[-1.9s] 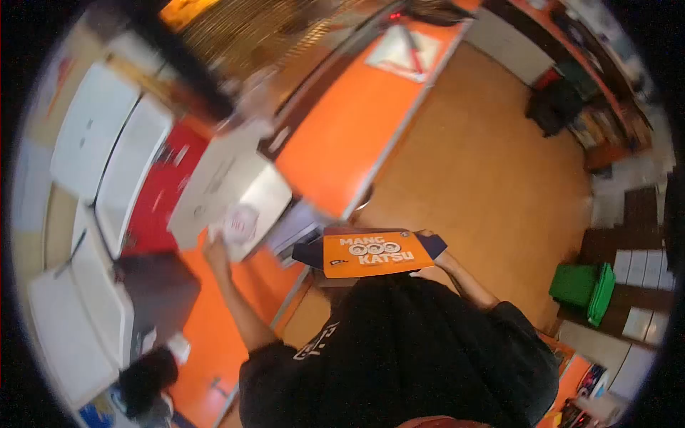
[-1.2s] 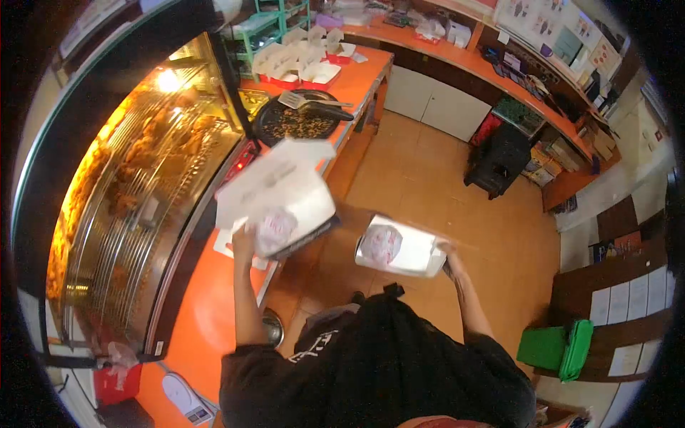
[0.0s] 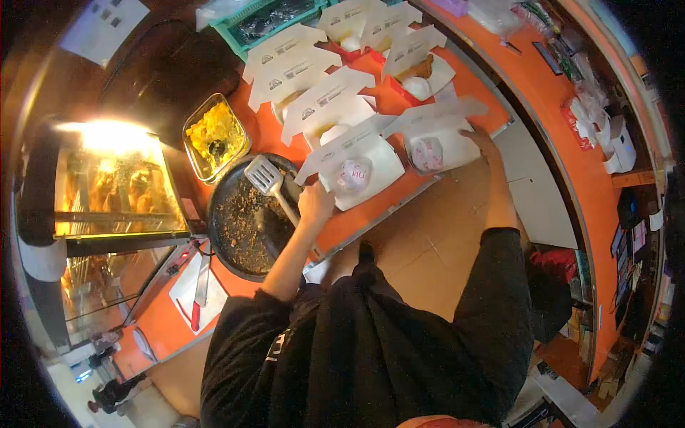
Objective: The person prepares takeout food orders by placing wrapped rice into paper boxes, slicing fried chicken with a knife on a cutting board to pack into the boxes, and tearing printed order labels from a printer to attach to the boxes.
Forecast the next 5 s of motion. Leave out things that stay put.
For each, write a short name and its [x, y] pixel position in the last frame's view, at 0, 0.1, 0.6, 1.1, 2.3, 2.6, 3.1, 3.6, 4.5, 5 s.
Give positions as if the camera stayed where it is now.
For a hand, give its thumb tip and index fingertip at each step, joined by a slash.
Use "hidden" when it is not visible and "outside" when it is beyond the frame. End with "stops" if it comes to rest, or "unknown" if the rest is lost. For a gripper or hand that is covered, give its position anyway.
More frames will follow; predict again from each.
paper takeout box with wrapped rice: [439, 141] [432, 135] [428, 128] [404, 134] hidden hidden hidden [397, 143] stops
sliding glass warmer door: hidden hidden hidden [112, 272] [102, 314] [104, 308] stops
left hand: [333, 194]/[324, 188] [351, 203]/[343, 193] [409, 183]/[414, 161] [128, 250]/[123, 254] [111, 334]/[105, 334] [124, 352]/[120, 351] [143, 357]/[139, 356] [108, 340]/[105, 339] [140, 370]/[136, 367] [144, 349]/[134, 338]
right hand: [461, 129]/[462, 127] [455, 124]/[460, 122] [450, 122]/[452, 115] [419, 115]/[425, 109] unknown

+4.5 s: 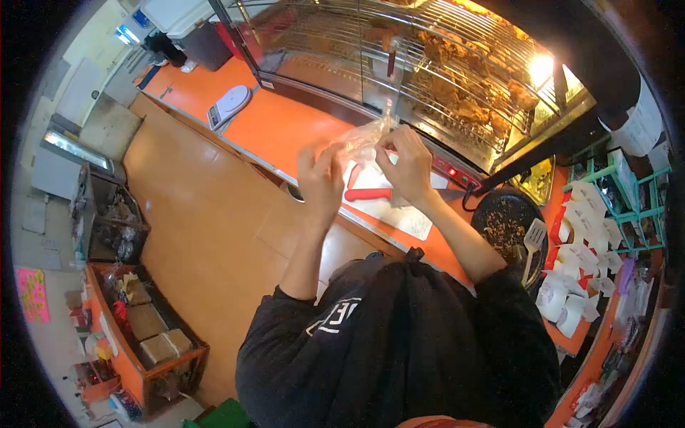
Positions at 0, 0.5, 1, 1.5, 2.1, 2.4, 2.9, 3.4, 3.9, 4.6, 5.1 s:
red-handled knife: [380, 195] [380, 195] [380, 195] [380, 195] [380, 195] [380, 195] [380, 195] [380, 195] [380, 195] [405, 200] [459, 259]
fried chicken cutlet: hidden hidden hidden hidden hidden hidden hidden hidden hidden [449, 153] [409, 197]
fried chicken cutlet: hidden hidden hidden hidden hidden hidden hidden hidden hidden [436, 150] [398, 178]
left hand: [332, 154]/[336, 145] [411, 175]/[418, 150] [434, 170]/[444, 153] [427, 154]/[441, 144] [446, 187]/[449, 179] [472, 222]/[465, 198] [487, 43]/[480, 26] [456, 35]/[450, 24] [472, 30]/[468, 20] [437, 146]/[446, 140] [397, 213]/[410, 186]
right hand: [380, 146]/[385, 143] [393, 207]/[400, 205] [406, 214]/[413, 213] [398, 217]/[410, 204] [438, 211]/[444, 212] [421, 246]/[426, 245] [472, 262]/[475, 263] [484, 267]/[481, 271] [477, 265]/[477, 270] [367, 211]/[366, 205] [446, 301]/[456, 285]

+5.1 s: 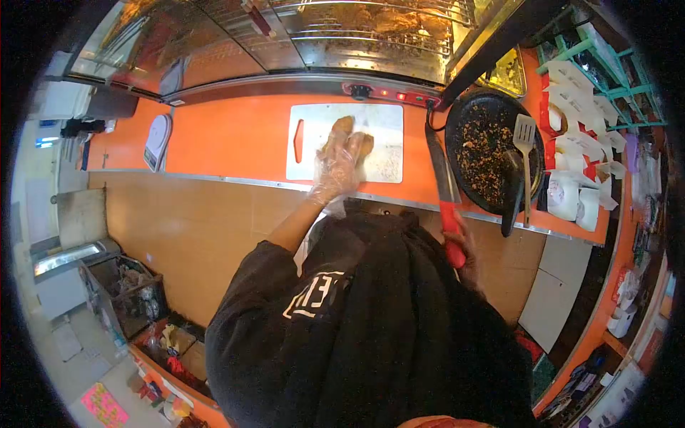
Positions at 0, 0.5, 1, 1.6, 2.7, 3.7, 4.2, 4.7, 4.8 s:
red-handled knife: [444, 195] [437, 174] [387, 162] [367, 147] [369, 154] [386, 149] [376, 146] [370, 144] [369, 143]
fried chicken cutlet: [341, 131] [344, 135] [339, 146] stops
left hand: [357, 168]/[357, 135] [368, 155]/[350, 124] [331, 100]/[324, 95] [327, 124]/[326, 122] [328, 126]/[326, 120] [366, 132]/[373, 127] [342, 123]/[339, 119] [333, 122]/[334, 119] [332, 119]/[329, 117]
right hand: [443, 252]/[448, 232] [447, 214]/[454, 204] [408, 177]/[420, 173] [377, 152]/[393, 152] [374, 159]/[390, 158] [383, 151]/[402, 150] [380, 150]/[399, 150] [376, 145]/[391, 143] [375, 150]/[391, 147]

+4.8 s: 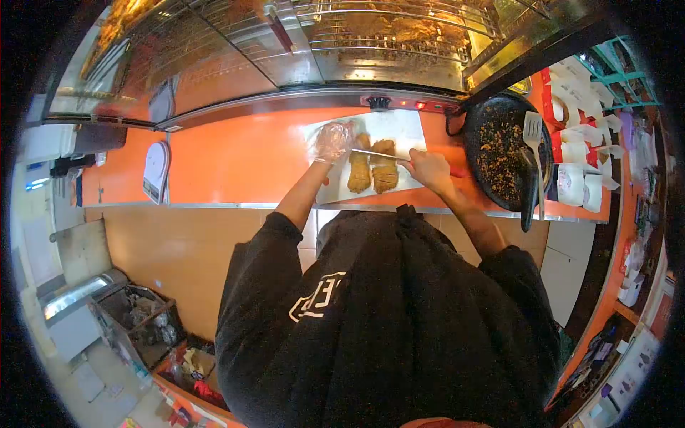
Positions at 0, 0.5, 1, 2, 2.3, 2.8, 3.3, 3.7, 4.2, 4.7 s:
red-handled knife: [394, 157] [396, 149] [397, 147] [469, 198] [506, 234] [561, 286] [544, 211] [445, 178] [435, 174] [436, 169]
fried chicken cutlet: [384, 166] [384, 166] [384, 166] [387, 158] [422, 149] [577, 192] [572, 191] stops
fried chicken cutlet: [360, 164] [360, 164] [360, 164] [360, 164] [360, 164] [360, 164] [360, 164] [357, 144] [370, 138] [367, 139]
left hand: [352, 134]/[347, 131] [357, 127]/[350, 121] [353, 125]/[346, 129] [384, 171]/[404, 157] [431, 160]/[447, 147] [581, 202]/[594, 191] [387, 200]/[411, 155] [363, 169]/[381, 146] [371, 155]/[381, 140] [376, 160]/[377, 129]
right hand: [402, 164]/[416, 159] [403, 156]/[419, 153] [403, 153]/[418, 148] [469, 237]/[469, 248] [488, 264]/[482, 272] [537, 303]/[529, 308] [538, 246]/[536, 255] [466, 210]/[476, 211] [447, 197]/[460, 204] [450, 194]/[460, 198]

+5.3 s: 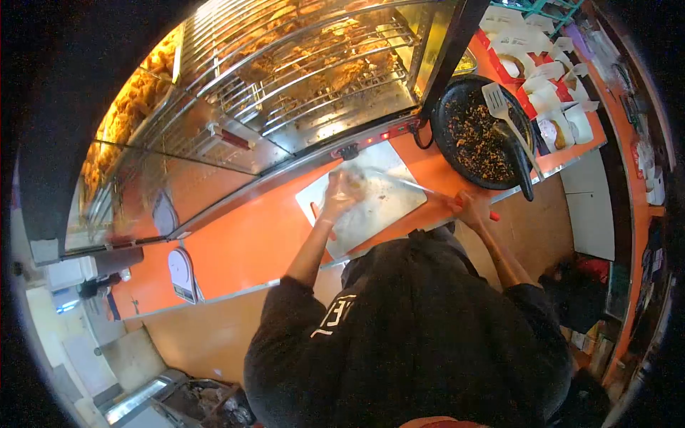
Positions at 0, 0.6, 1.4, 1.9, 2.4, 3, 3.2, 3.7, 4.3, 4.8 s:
red-handled knife: [428, 192] [407, 182] stops
fried chicken cutlet: [351, 184] [546, 154] [580, 127] stops
left hand: [362, 194]/[354, 177] [572, 169]/[563, 152] [600, 140]/[587, 132] [526, 171]/[490, 111] [247, 120]/[233, 138] [319, 71]/[310, 91] [368, 61]/[351, 77] [454, 51]/[431, 64] unknown
right hand: [450, 204]/[461, 203] [515, 207]/[517, 203] [600, 156]/[599, 152] [478, 91]/[474, 87] [364, 54]/[362, 37] unknown

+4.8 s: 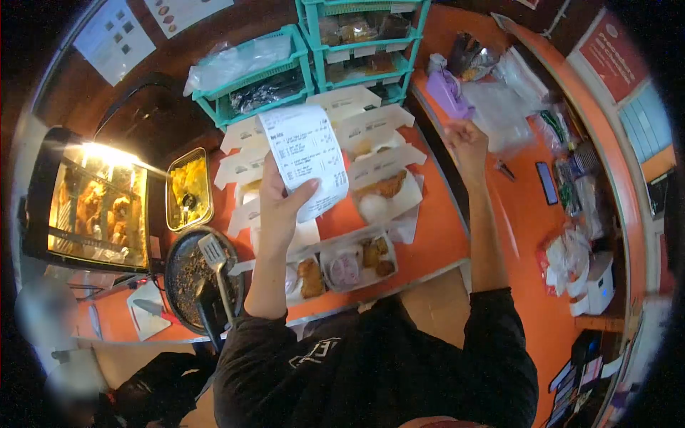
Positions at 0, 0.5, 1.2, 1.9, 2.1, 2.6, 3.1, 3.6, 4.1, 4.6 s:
printed order receipt: [306, 158] [332, 116] [344, 121] [350, 111] [331, 137] [187, 276] [202, 266] [223, 192] [244, 173] [238, 195]
small dark sauce packet: hidden hidden hidden [420, 114] [371, 259] [363, 253] [356, 247] [350, 243] stops
small dark sauce packet: hidden hidden hidden [408, 110] [366, 256] [308, 263] [297, 259] [287, 254] stops
left hand: [317, 182]/[294, 143] [357, 129]/[324, 104] [366, 115]/[322, 105] [382, 137]/[334, 107] [365, 169]/[309, 134] [215, 299]/[166, 290] [226, 284]/[181, 271] [240, 202]/[206, 191] [260, 180]/[228, 167] [255, 202]/[223, 190]
right hand: [445, 128]/[445, 125] [379, 100]/[376, 96] [354, 91]/[355, 86] [403, 103]/[393, 100] [375, 253]/[363, 249] [313, 269]/[307, 259] [266, 286]/[260, 281] outside outside outside

